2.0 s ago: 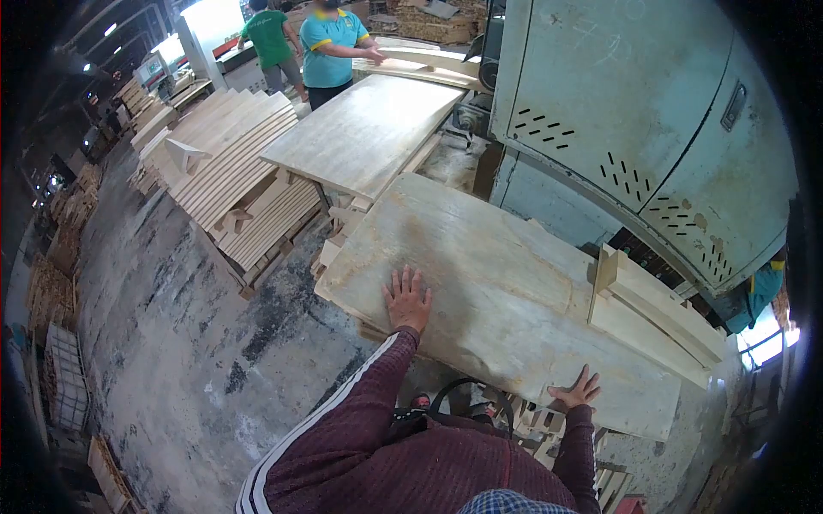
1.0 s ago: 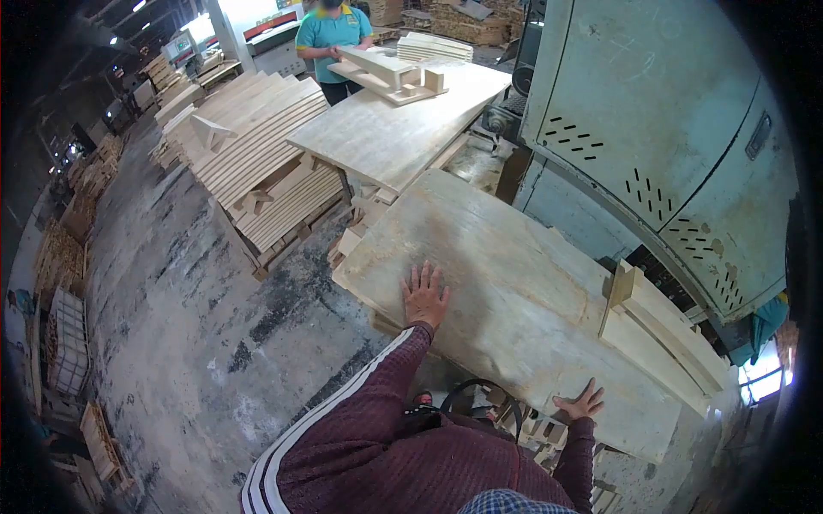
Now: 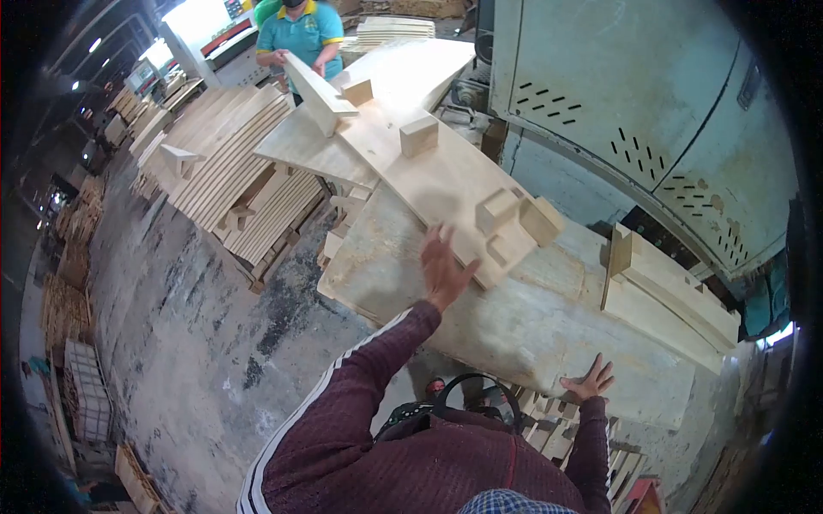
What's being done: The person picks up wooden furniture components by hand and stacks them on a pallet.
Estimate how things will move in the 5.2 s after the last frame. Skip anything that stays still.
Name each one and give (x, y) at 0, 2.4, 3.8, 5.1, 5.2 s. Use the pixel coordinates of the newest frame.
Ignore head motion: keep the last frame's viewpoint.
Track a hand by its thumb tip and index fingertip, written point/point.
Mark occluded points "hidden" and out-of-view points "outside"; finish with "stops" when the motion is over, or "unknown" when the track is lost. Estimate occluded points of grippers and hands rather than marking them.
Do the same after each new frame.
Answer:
wooden jig board with support blocks: (444, 180) hidden (559, 395) (670, 350) (676, 338)
curved wooden plank: hidden hidden (596, 400) (692, 334) (697, 327)

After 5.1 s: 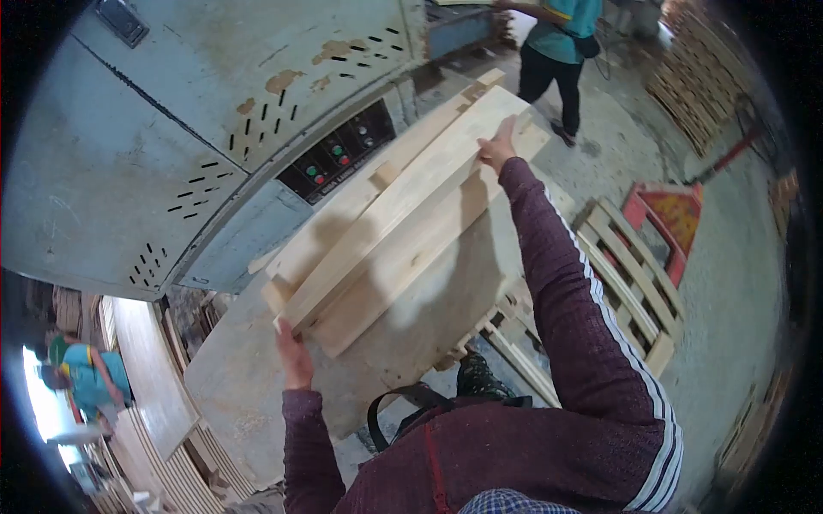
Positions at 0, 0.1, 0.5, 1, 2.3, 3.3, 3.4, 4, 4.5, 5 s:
wooden jig board with support blocks: (405, 238) (403, 219) (415, 182) stops
curved wooden plank: (401, 199) (406, 179) (411, 158) (414, 148) stops
left hand: (278, 322)/(286, 311) (291, 296)/(292, 286) (316, 261)/(301, 255) (263, 432)/(247, 437) unknown
right hand: (476, 141)/(507, 120) (479, 123)/(504, 102) (501, 97)/(508, 91) (402, 383)/(392, 331) (403, 382)/(392, 321) (406, 382)/(389, 324) (410, 374)/(391, 319) unknown

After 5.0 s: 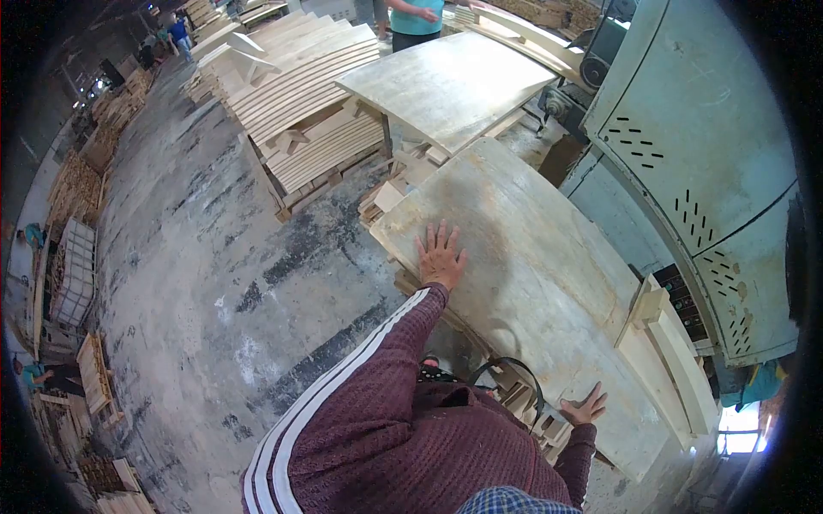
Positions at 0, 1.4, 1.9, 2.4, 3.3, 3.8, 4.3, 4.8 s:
wooden jig board with support blocks: (521, 46) (521, 46) (521, 46) (593, 163) (581, 464) (581, 430) (579, 399) (576, 373)
right hand: (558, 404)/(601, 383) (558, 403)/(601, 384) (558, 404)/(601, 383) (557, 403)/(600, 386) (501, 505)/outside unknown

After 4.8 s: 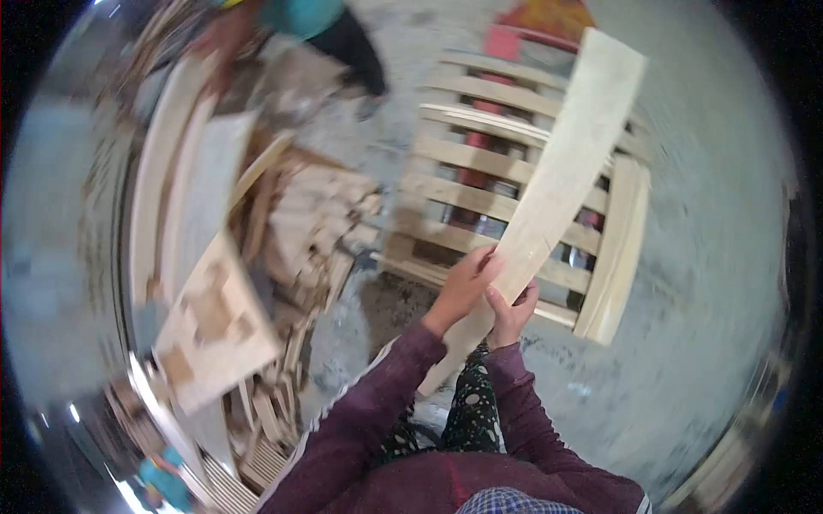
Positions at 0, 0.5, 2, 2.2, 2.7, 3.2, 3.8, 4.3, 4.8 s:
wooden jig board with support blocks: (212, 328) (212, 328) (215, 343) (211, 339) (214, 325) (192, 229) (193, 213) stops
curved wooden plank: (547, 206) (157, 463) (175, 382) (174, 377) (181, 342) (165, 219) (172, 198) stops
left hand: (492, 266)/(488, 251) (171, 451)/(178, 446) (153, 406)/(158, 401) (150, 408)/(156, 404) (169, 419)/(174, 411) (140, 335)/(150, 336) (198, 399)/(191, 402) (225, 456)/(221, 460) (224, 458)/(220, 464)
right hand: (492, 292)/(519, 276) (215, 453)/(149, 428) (176, 397)/(147, 383) (179, 388)/(152, 376) (175, 339)/(147, 329) (138, 165)/(141, 159) (194, 310)/(180, 285) (202, 364)/(195, 344) (209, 341)/(209, 320)

